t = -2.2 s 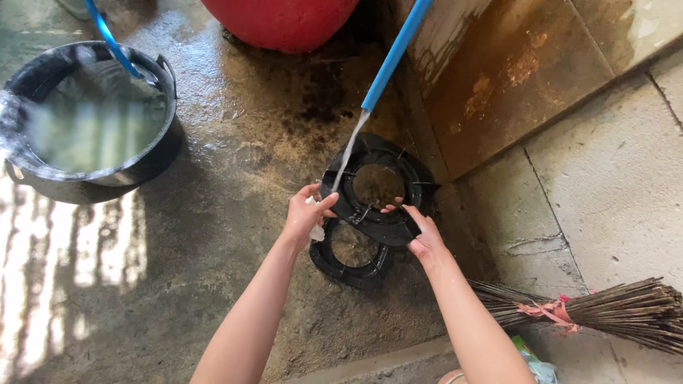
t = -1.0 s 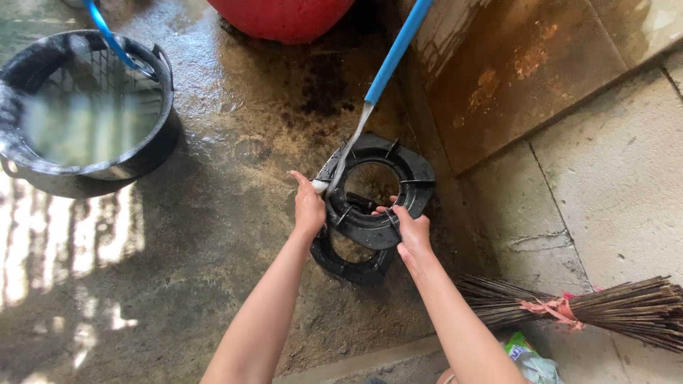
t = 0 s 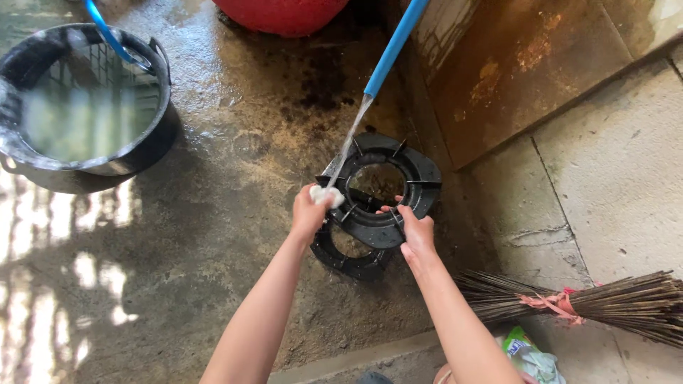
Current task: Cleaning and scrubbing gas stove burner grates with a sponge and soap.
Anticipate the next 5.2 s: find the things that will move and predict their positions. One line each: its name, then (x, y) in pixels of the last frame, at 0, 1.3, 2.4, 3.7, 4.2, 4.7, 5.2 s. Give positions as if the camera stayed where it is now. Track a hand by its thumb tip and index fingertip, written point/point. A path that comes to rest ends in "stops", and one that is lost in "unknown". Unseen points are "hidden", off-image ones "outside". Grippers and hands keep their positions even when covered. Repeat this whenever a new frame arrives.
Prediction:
black burner grate: (379, 190) (367, 211) (367, 212) (360, 216) (360, 194) (347, 206) (312, 225)
small white wad: (327, 196) (320, 179) (299, 175) (330, 177) (332, 165) (293, 187) (262, 189)
left hand: (330, 193)/(317, 182) (328, 184)/(317, 173) (309, 160)/(314, 170) (333, 184)/(327, 181) (337, 167)/(328, 165) (305, 185)/(304, 188) (276, 192)/(275, 193)
right hand: (400, 206)/(395, 197) (397, 214)/(388, 207) (401, 213)/(392, 207) (350, 147)/(347, 146) unknown

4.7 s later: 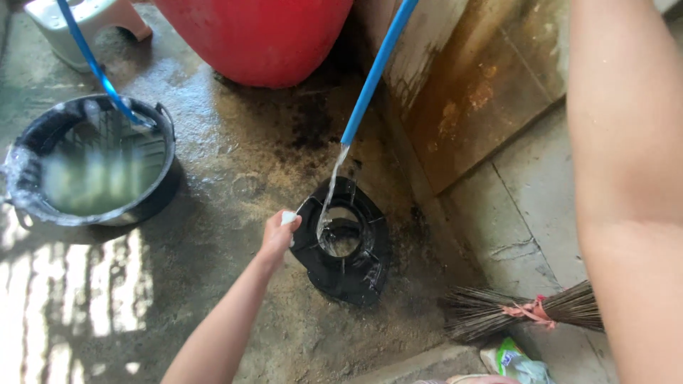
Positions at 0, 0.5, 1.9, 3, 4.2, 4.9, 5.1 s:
black burner grate: (339, 231) (305, 253) (288, 310) (289, 297) stops
black burner grate: (347, 273) (347, 273) (371, 271) (373, 265) stops
small white wad: (288, 219) (259, 223) (234, 309) (434, 298) hidden hidden hidden
left hand: (299, 216)/(298, 219) (272, 225)/(271, 226) (246, 304)/(248, 298) (437, 309)/(429, 316) outside outside/(534, 381) outside/(447, 372)

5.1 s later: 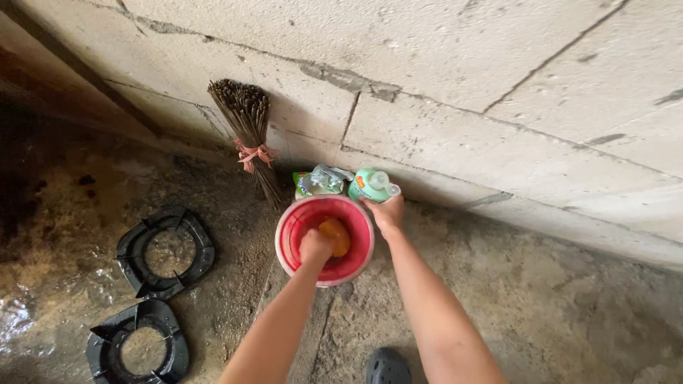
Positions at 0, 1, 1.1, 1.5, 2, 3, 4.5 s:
yellow sponge: (334, 237) (329, 205) (313, 210) (136, 222) hidden hidden hidden
left hand: (338, 233)/(321, 234) (328, 214)/(320, 211) (319, 218)/(310, 212) (247, 235)/(253, 219) outside outside outside
right hand: (359, 198)/(374, 185) (395, 272)/(433, 224) (376, 278)/(417, 219) (239, 351)/(307, 195) outside/(179, 193) unknown

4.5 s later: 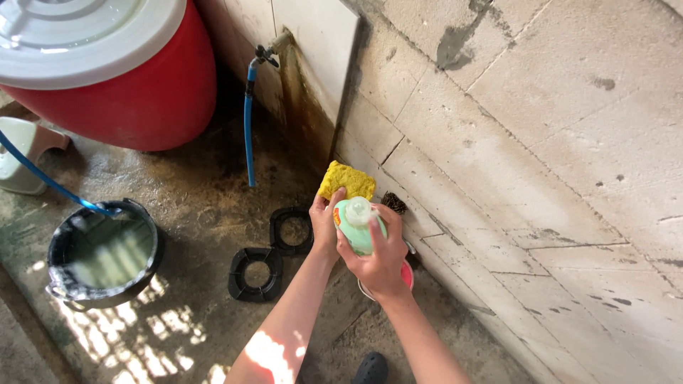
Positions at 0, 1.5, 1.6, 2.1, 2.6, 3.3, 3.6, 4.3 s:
small white wad: hidden (338, 238) (337, 247) (346, 260) (338, 261) (302, 248) (294, 238) hidden
yellow sponge: (347, 182) (345, 218) (344, 227) (355, 240) (348, 243) (308, 230) (297, 217) (301, 201)
green dish soap pump bottle: (360, 224) (376, 253) (384, 257) (396, 250) (398, 256) (398, 256) (398, 256) hidden
left hand: (341, 190)/(341, 184) (340, 219)/(340, 217) (341, 228)/(341, 227) (351, 241)/(351, 242) (343, 248)/(343, 243) (289, 229)/(304, 233) (288, 223)/(291, 224) (284, 228)/(275, 227)
right hand: (339, 233)/(364, 211) (384, 248)/(394, 239) (391, 252)/(401, 246) (402, 256)/(405, 247) (357, 234)/(352, 229) (302, 223)/(303, 224) (294, 211)/(293, 207) (294, 196)/(296, 198)

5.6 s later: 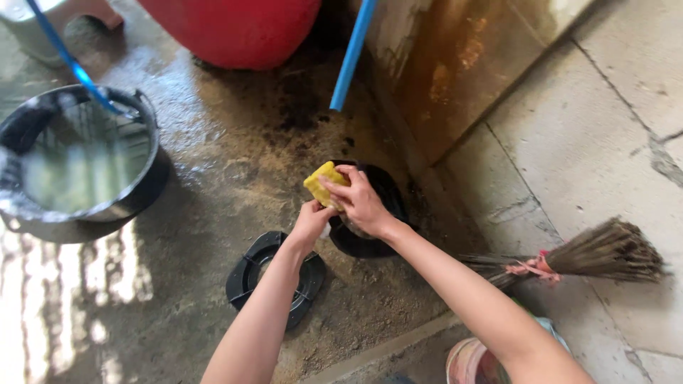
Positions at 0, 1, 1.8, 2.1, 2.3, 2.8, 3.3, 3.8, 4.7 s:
black burner grate: (365, 211) (355, 224) (346, 212) (341, 211) (344, 201) (340, 194) (324, 183) (317, 177) (317, 196)
small white wad: (324, 229) hidden (300, 239) (303, 240) (307, 236) (317, 240) (316, 231) hidden hidden
yellow sponge: (326, 183) (320, 166) (352, 164) (351, 174) (362, 153) (309, 214) (341, 212) (318, 222) (360, 204)
left hand: (338, 207)/(342, 202) (321, 212)/(325, 209) (309, 205)/(317, 204) (310, 207)/(317, 208) (306, 202)/(317, 202) (299, 209)/(310, 198) (300, 201)/(303, 198) (292, 201)/(302, 203) (283, 210)/(297, 217)
right hand: (334, 190)/(325, 171) (337, 170)/(330, 154) (358, 163)/(362, 148) (355, 169)/(360, 157) (365, 157)/(372, 146) (313, 217)/(311, 204) (351, 210)/(348, 199) (339, 223)/(332, 215) (370, 204)/(357, 202)

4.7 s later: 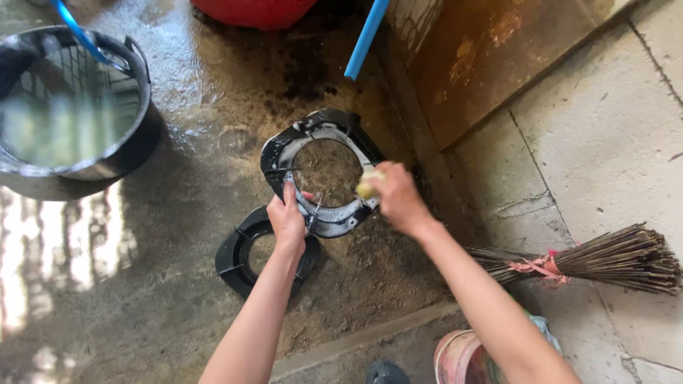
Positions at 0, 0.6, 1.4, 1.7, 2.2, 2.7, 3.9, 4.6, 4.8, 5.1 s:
black burner grate: (323, 173) (331, 196) (346, 204) (348, 207) (358, 212) (355, 192) (352, 174) (332, 208) (335, 219) (336, 219)
yellow sponge: (369, 185) (370, 167) (346, 155) (340, 159) (325, 168) (319, 174) (395, 155) (331, 177) (337, 161) (327, 170)
left hand: (287, 185)/(301, 193) (287, 193)/(301, 203) (303, 198)/(315, 210) (305, 200)/(318, 210) (316, 199)/(326, 212) (305, 186)/(325, 196) (295, 178)/(302, 192) (320, 172)/(319, 164) (324, 187)/(323, 178) (320, 189)/(319, 182)
right hand: (380, 186)/(366, 183) (378, 175)/(371, 172) (357, 167)/(350, 163) (355, 170)/(348, 167) (343, 167)/(339, 162) (331, 181)/(328, 168) (377, 176)/(385, 152) (331, 184)/(328, 169) (334, 166)/(333, 158) (324, 175)/(320, 167)

